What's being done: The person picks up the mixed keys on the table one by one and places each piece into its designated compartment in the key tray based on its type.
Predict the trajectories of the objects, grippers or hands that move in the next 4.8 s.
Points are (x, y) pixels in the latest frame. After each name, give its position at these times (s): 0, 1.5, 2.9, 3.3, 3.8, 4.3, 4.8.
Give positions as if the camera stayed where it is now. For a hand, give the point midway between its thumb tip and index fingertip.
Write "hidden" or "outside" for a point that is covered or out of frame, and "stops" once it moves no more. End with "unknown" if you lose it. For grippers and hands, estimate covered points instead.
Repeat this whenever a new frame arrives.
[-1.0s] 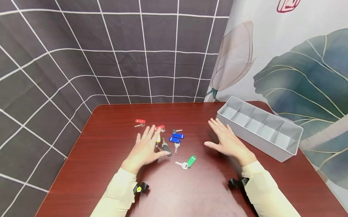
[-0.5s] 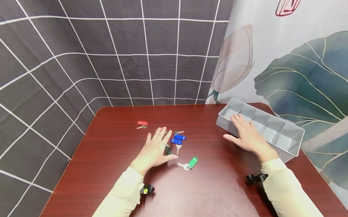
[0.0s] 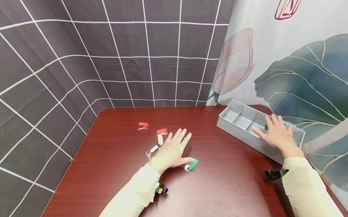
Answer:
gray five-compartment tray: (260, 131) (252, 131) (235, 134) (227, 134) (217, 133) (209, 133) (207, 133)
left hand: (195, 147) (222, 140) (214, 146) (209, 149) (199, 151) (193, 151) (189, 146)
right hand: (263, 122) (263, 125) (248, 127) (240, 125) (228, 125) (220, 124) (220, 122)

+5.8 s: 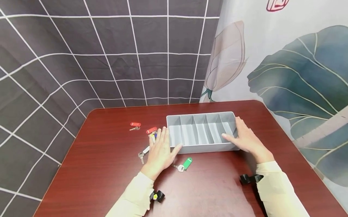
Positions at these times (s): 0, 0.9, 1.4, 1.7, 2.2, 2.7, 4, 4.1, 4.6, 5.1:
left hand: (176, 137) (175, 137) (153, 136) (146, 138) (149, 147) (150, 150) (147, 152) (147, 153) (146, 150) (145, 145)

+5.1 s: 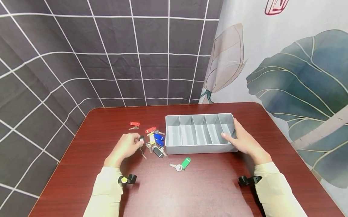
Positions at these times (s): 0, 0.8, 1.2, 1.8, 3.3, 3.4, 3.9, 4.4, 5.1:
key with black tag: (142, 144) (142, 136) (141, 133) (148, 132) (170, 126) (170, 127) (170, 129) (170, 132) (174, 142)
left hand: (143, 144) (143, 133) (142, 129) (149, 127) (170, 121) (170, 121) (170, 123) (172, 126) (172, 126)

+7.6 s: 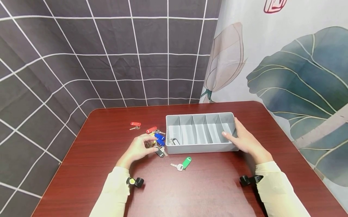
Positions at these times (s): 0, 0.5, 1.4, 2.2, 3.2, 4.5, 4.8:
key with black tag: (159, 153) (159, 152) (159, 151) (158, 152) (153, 142) (154, 135) (154, 135)
left hand: (159, 145) (160, 149) (160, 152) (158, 154) (153, 142) (152, 138) (152, 137)

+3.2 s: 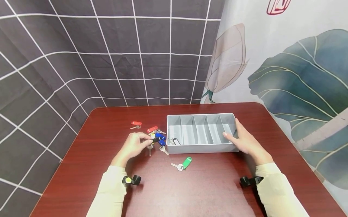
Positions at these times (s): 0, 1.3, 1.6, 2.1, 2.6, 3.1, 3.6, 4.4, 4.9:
key with black tag: (154, 141) (155, 135) (155, 135) (156, 134) (161, 133) (170, 126) (176, 120) (181, 119) (180, 121)
left hand: (154, 141) (153, 137) (153, 137) (154, 136) (159, 134) (167, 126) (174, 119) (180, 118) (178, 120)

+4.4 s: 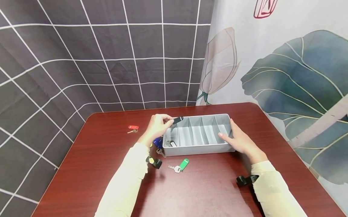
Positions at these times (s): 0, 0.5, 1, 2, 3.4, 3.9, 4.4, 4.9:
key with black tag: (177, 121) (175, 123) (173, 125) (170, 137) stops
left hand: (175, 120) (174, 122) (172, 124) (168, 125) (143, 135) (146, 138) (149, 140) (152, 142)

